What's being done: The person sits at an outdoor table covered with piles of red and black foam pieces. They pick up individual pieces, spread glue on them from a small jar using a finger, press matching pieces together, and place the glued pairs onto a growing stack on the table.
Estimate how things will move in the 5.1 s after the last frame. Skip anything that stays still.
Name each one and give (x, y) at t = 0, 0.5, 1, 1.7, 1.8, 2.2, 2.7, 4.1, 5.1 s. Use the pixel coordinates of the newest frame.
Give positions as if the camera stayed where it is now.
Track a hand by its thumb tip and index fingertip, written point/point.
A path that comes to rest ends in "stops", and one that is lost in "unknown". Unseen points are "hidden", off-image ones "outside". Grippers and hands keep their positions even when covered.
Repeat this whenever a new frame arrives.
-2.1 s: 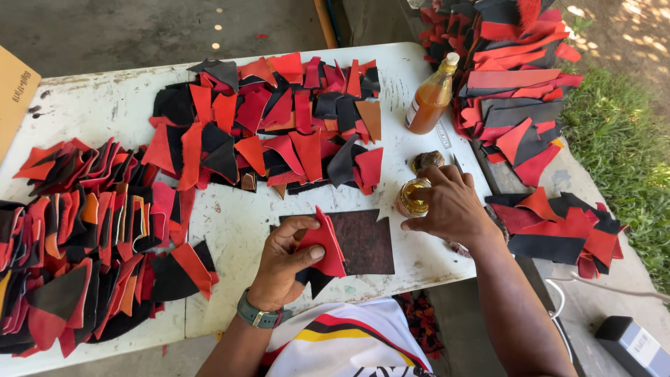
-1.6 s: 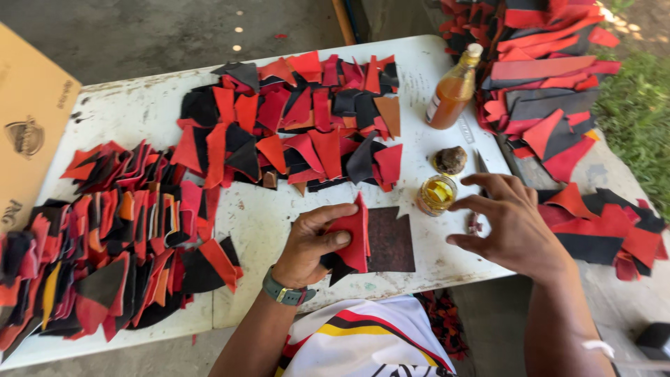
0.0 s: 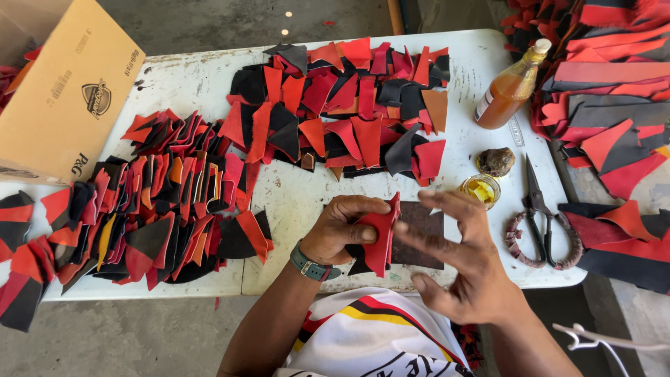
red and black foam stack with triangular red end: (377, 239) (354, 258) (340, 266) (290, 334) (300, 337) outside outside outside outside
left hand: (370, 235)/(384, 210) (345, 254)/(360, 227) (334, 265)/(349, 237) (281, 331)/(295, 298) (289, 338)/(302, 308) outside/(332, 371) outside outside outside
right hand: (415, 278)/(401, 229) (385, 289)/(376, 237) (395, 299)/(395, 255) (426, 304)/(427, 261) (437, 322)/(438, 274) outside outside outside outside

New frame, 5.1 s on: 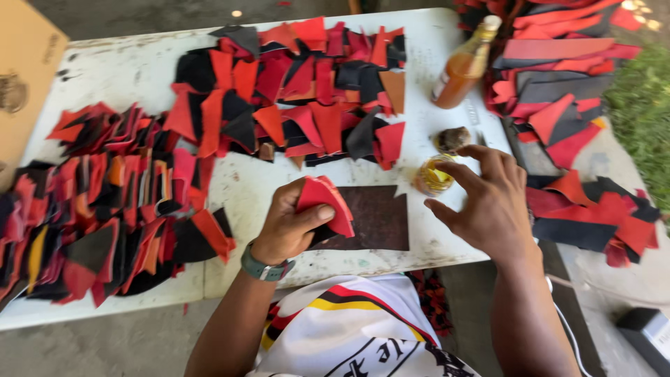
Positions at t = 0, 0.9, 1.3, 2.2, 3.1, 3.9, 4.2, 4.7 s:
red and black foam stack with triangular red end: (327, 207) (306, 277) (311, 285) (285, 239) (261, 253) (308, 306) (295, 297) (287, 292)
left hand: (330, 213)/(332, 204) (310, 290)/(311, 266) (315, 298)/(321, 275) (305, 250)/(295, 231) (278, 268)/(270, 250) (319, 333)/(318, 306) (309, 321)/(309, 295) (303, 318)/(300, 282)
right hand: (431, 206)/(441, 167) (431, 331)/(423, 284) (358, 346)/(333, 293) (317, 259)/(345, 226) (387, 241)/(397, 208) outside/(345, 351) outside/(343, 354) (487, 302)/(492, 244)

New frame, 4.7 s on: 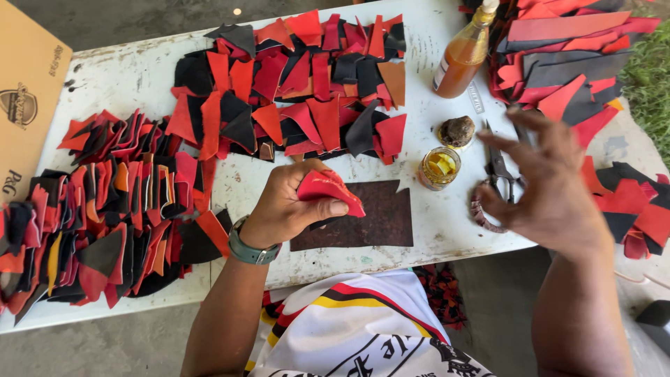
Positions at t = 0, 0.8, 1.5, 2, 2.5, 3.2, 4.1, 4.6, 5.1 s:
red and black foam stack with triangular red end: (330, 194) (308, 201) (316, 210) (318, 228) (322, 254) (323, 208) (73, 154) outside (86, 126)
left hand: (343, 211)/(339, 187) (323, 221)/(318, 201) (318, 222)/(321, 212) (311, 233)/(326, 225) (311, 260)/(324, 257) (326, 206)/(335, 193) (72, 151)/(58, 146) outside (65, 122)/(62, 108)
right hand: (486, 196)/(486, 143) (372, 266)/(351, 226) (352, 273)/(343, 227) (337, 266)/(324, 207) (331, 287)/(306, 217) (378, 271)/(352, 205) (323, 232)/(317, 199) (304, 232)/(306, 185) (310, 243)/(305, 192)

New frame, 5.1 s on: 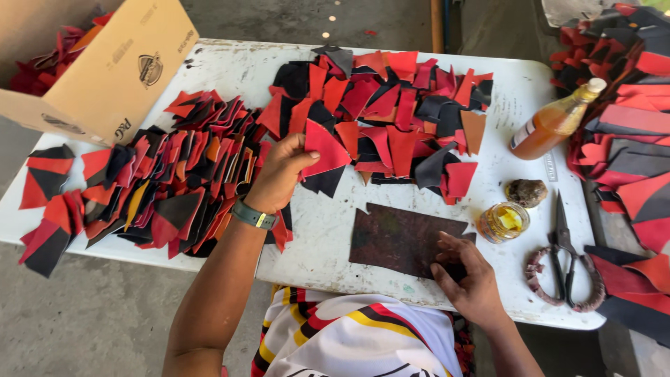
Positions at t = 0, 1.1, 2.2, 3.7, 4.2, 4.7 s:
red and black foam stack with triangular red end: (325, 159) (329, 32) (317, 73) (499, 144) stops
black foam stack with orange-red stripe: (281, 228) (281, 228) (281, 228) (281, 228) (281, 228) (285, 191)
left hand: (317, 155)/(319, 148) (327, 17)/(327, 7) (308, 49)/(309, 40) (576, 90)/(596, 60) (191, 71)/(183, 60) (253, 159)/(249, 138)
right hand: (435, 269)/(443, 235) (491, 244)/(501, 210) (452, 232)/(460, 196) (529, 242)/(543, 197) (436, 195)/(456, 146) (330, 185)/(336, 123)

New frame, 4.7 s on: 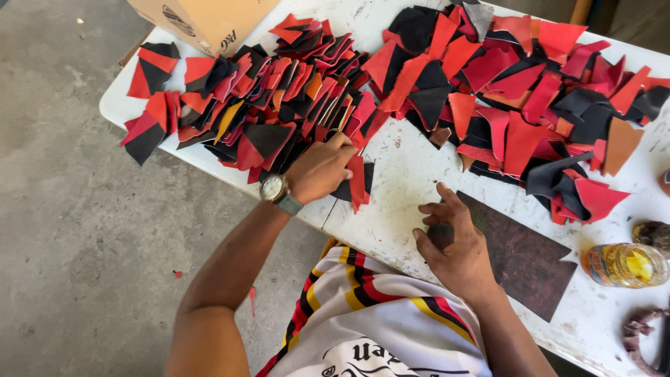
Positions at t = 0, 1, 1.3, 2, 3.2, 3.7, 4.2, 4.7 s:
black foam stack with orange-red stripe: (354, 180) (467, 247) (483, 243) (489, 255) (517, 254) (477, 297) (496, 292) (515, 283)
left hand: (352, 176)/(353, 155) (494, 248)/(485, 241) (503, 251)/(491, 247) (502, 261)/(493, 253) (576, 327)/(573, 278) (503, 311)/(516, 314) (543, 319)/(563, 319) (612, 331)/(633, 304)
right hand: (417, 234)/(442, 185) (504, 277)/(588, 231) (528, 270)/(610, 240) (551, 292)/(636, 272) (601, 317)/(654, 298) outside outside outside

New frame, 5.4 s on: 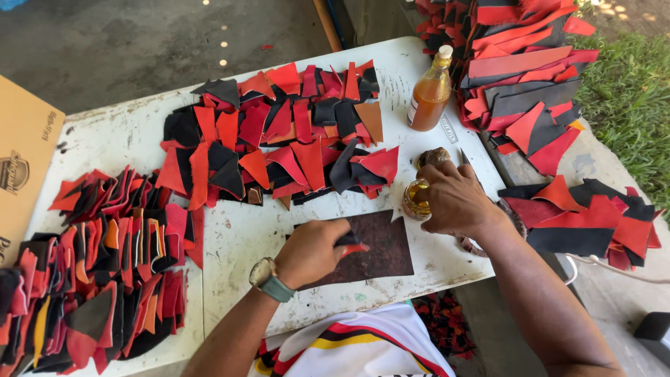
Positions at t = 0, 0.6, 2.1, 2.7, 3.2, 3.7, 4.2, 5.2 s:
black foam stack with orange-red stripe: (351, 244) (334, 226) (340, 214) (332, 197) (327, 201) (324, 214) (337, 222) (338, 231)
left hand: (347, 249)/(340, 239) (337, 220)/(332, 206) (339, 209)/(331, 195) (323, 204)/(318, 181) (320, 206)/(312, 189) (320, 209)/(314, 192) (333, 217)/(335, 196) (332, 220)/(329, 202)
right hand: (430, 228)/(424, 206) (454, 229)/(438, 188) (367, 220)/(377, 175) (354, 224)/(386, 178) (362, 227)/(383, 184) (375, 260)/(376, 204) (362, 233)/(348, 187) (430, 211)/(432, 180)

